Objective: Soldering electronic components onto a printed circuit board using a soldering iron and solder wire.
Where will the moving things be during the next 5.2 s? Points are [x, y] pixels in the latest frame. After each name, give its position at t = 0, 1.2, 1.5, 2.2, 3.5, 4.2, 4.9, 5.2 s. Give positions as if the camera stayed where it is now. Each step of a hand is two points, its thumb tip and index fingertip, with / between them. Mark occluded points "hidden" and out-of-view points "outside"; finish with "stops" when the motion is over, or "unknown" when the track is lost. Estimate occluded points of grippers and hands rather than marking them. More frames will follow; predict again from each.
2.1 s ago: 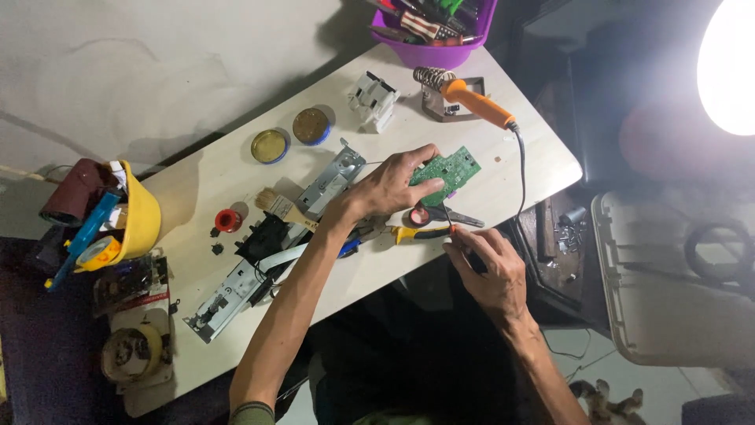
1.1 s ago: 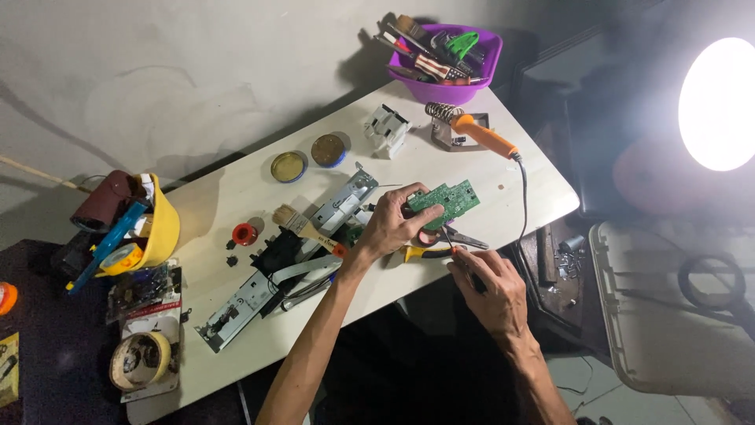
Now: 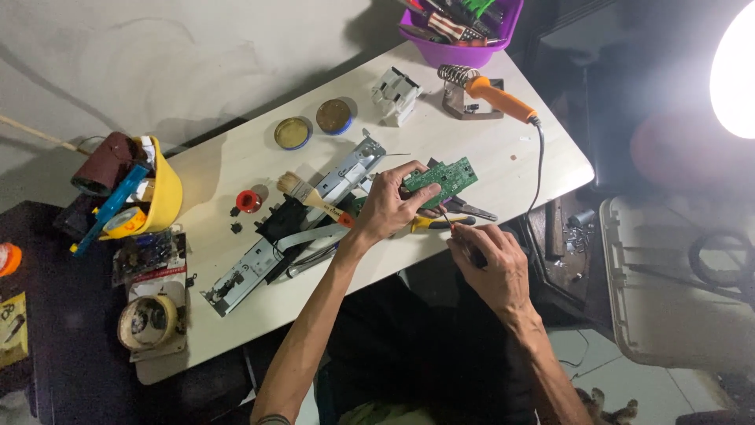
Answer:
green printed circuit board: [440, 182] [452, 177] [444, 186] [443, 199] [405, 210] [409, 191] [430, 162] [444, 166]
small screwdriver with amber handle: [467, 246] [478, 246] [468, 251] [461, 261] [435, 275] [441, 256] [456, 222] [469, 229]
left hand: [431, 189]/[428, 186] [441, 189]/[439, 184] [436, 194]/[431, 188] [442, 206]/[438, 196] [408, 219]/[399, 207] [404, 192]/[399, 187] [422, 168]/[419, 161] [438, 174]/[433, 167]
right hand: [449, 243]/[455, 228] [462, 244]/[465, 234] [452, 250]/[457, 239] [446, 256]/[454, 243] [417, 274]/[428, 267] [427, 256]/[437, 248] [441, 225]/[445, 213] [451, 230]/[453, 218]

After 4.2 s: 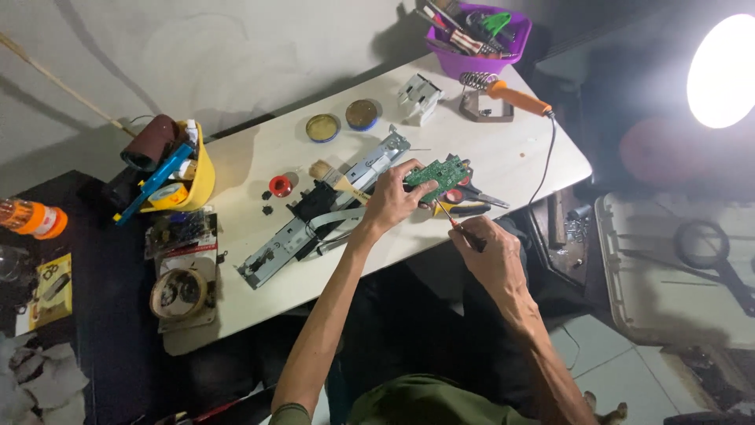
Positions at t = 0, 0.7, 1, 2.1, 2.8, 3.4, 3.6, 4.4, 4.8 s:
green printed circuit board: [436, 177] [458, 150] [468, 157] [463, 166] [431, 201] [429, 204] [434, 203] [473, 169] [482, 167]
small screwdriver with amber handle: [465, 235] [480, 203] [491, 210] [498, 214] [482, 236] [468, 249] [476, 248] [499, 216] [497, 217]
left hand: [432, 178]/[427, 174] [451, 154]/[447, 150] [462, 163]/[457, 158] [451, 172]/[448, 172] [429, 210]/[428, 196] [440, 220]/[433, 208] [439, 223]/[437, 206] [471, 195]/[471, 154] [482, 196]/[487, 146]
right hand: [452, 235]/[462, 229] [466, 206]/[470, 196] [475, 212]/[477, 201] [488, 216]/[491, 197] [476, 239]/[472, 225] [462, 258]/[459, 239] [468, 249]/[465, 235] [486, 215]/[490, 197] [486, 215]/[487, 202]

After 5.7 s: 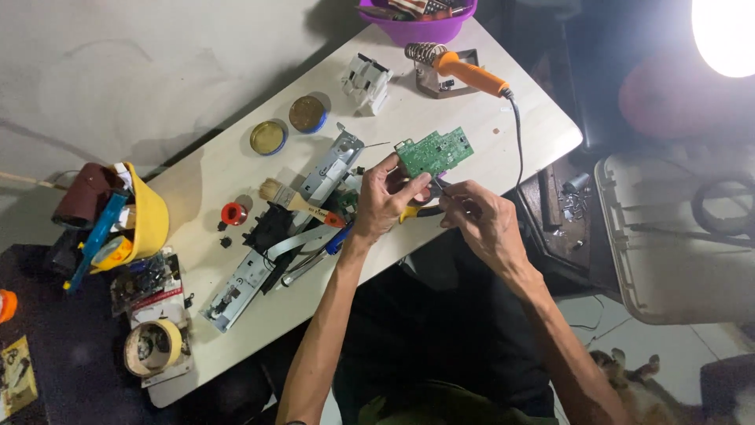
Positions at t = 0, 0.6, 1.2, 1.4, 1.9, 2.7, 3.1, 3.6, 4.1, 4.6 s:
green printed circuit board: [434, 153] [437, 165] [438, 152] [435, 150] [441, 158] [441, 146] [440, 148] [443, 153] [448, 180] [429, 354]
small screwdriver with amber handle: [458, 203] [452, 221] [456, 200] [459, 197] [457, 217] [470, 210] [466, 213] [468, 218] [456, 255] [425, 279]
left hand: [428, 177]/[421, 169] [419, 188]/[417, 181] [429, 179]/[424, 169] [427, 178]/[423, 170] [436, 186]/[433, 181] [438, 174]/[427, 150] [443, 181]/[430, 157] [450, 190]/[421, 158] [437, 217]/[420, 198] [433, 384]/[425, 354]
right hand: [441, 204]/[440, 196] [436, 213]/[436, 202] [437, 201]/[442, 193] [440, 198]/[444, 187] [438, 217]/[444, 197] [449, 211]/[451, 193] [448, 214]/[447, 193] [447, 218]/[448, 200] [473, 220]/[501, 177] [428, 373]/[425, 344]

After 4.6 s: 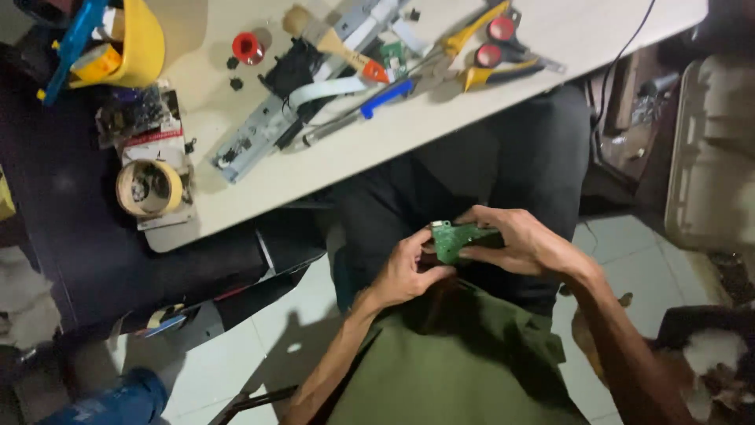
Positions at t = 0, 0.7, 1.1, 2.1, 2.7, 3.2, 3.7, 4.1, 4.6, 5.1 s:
green printed circuit board: [460, 240] [444, 96] outside outside outside outside outside outside [317, 7] [319, 36]
small screwdriver with amber handle: [483, 153] [423, 184] [403, 103] [435, 71] [434, 61] [425, 62] [384, 79] [390, 98] [379, 93] [392, 93]
left hand: [458, 270]/[453, 241] [431, 141]/[415, 86] [406, 45]/[407, 14] [422, 37]/outside [421, 19]/outside outside outside [321, 15]/[327, 3] [304, 26]/[298, 17] [325, 39]/[317, 27]
right hand: [460, 256]/[459, 229] [438, 116]/[436, 64] [427, 30]/outside [449, 26]/outside [441, 14]/outside [434, 7]/outside [405, 29]/outside [380, 117]/[386, 91] [371, 106]/[374, 82] [378, 101]/[373, 84]

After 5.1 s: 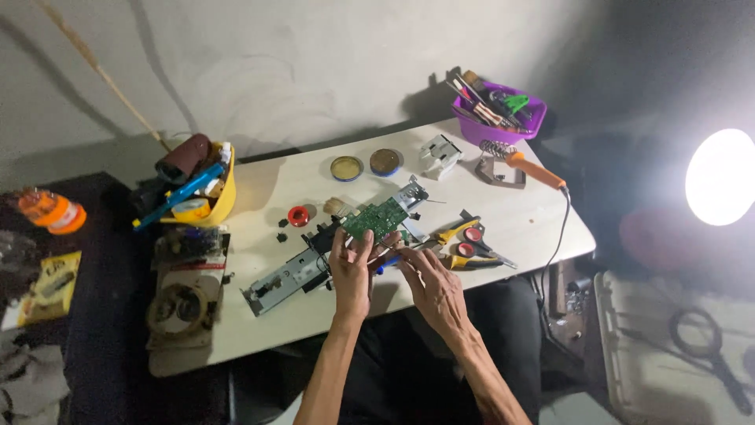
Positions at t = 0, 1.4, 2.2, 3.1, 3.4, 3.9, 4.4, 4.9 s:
green printed circuit board: [375, 221] [396, 231] [400, 224] [392, 211] [410, 207] [453, 189] [447, 181] [425, 194]
small screwdriver with amber handle: [410, 260] [425, 274] [435, 271] hidden hidden hidden hidden [490, 246]
thin metal tool bit: hidden hidden hidden [438, 266] [438, 266] [462, 227] [454, 220] [423, 245]
left hand: [381, 224]/[373, 215] [391, 248]/[391, 237] [419, 245]/[401, 227] [405, 229]/[386, 209] [417, 232]/[407, 211] [451, 207]/[443, 186] [435, 195]/[428, 180] [414, 207]/[411, 196]
right hand: [401, 263]/[398, 252] [415, 271]/[417, 282] [413, 268]/[416, 256] [476, 241]/[473, 231] [456, 243]/[455, 232] [448, 233]/[446, 218] [439, 226]/[438, 217] [418, 246]/[418, 241]

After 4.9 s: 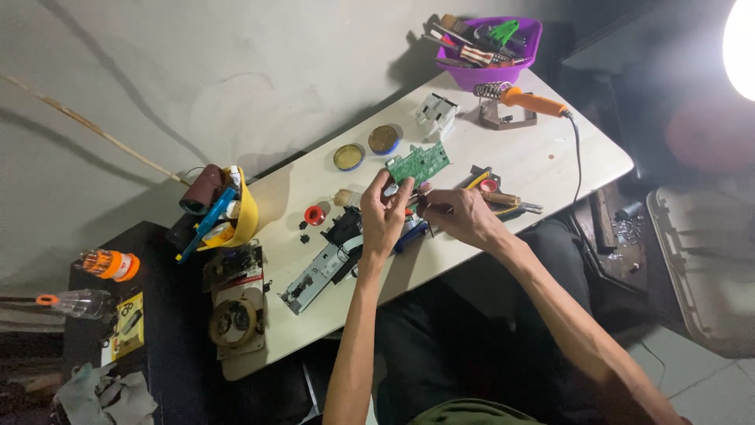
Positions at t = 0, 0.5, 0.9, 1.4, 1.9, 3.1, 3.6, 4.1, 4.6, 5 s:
green printed circuit board: [418, 165] [413, 169] [414, 170] [404, 173] [407, 174] [413, 171] stops
thin metal tool bit: [426, 217] [423, 217] [422, 211] [415, 205] [417, 201] [417, 202] [415, 202] hidden hidden hidden
orange soldering iron: [533, 103] [533, 103] [533, 103] [533, 103] [533, 103] [533, 103] [533, 103] [533, 103] [537, 102] [558, 123]
left hand: [409, 181]/[405, 170] [412, 188]/[405, 177] [412, 189]/[405, 179] [397, 194]/[395, 185] [398, 195]/[393, 193] [405, 181]/[400, 161] [404, 184]/[400, 163] [408, 184]/[404, 165] [404, 187]/[402, 170] [408, 191]/[404, 173]
right hand: [425, 218]/[425, 213] [422, 219]/[419, 212] [422, 225]/[421, 212] [417, 222]/[414, 217] [415, 219]/[411, 214] [420, 217]/[414, 210] [419, 220]/[414, 205] [506, 134]/[527, 128] [542, 92]/[541, 87] [568, 127]/[564, 122]

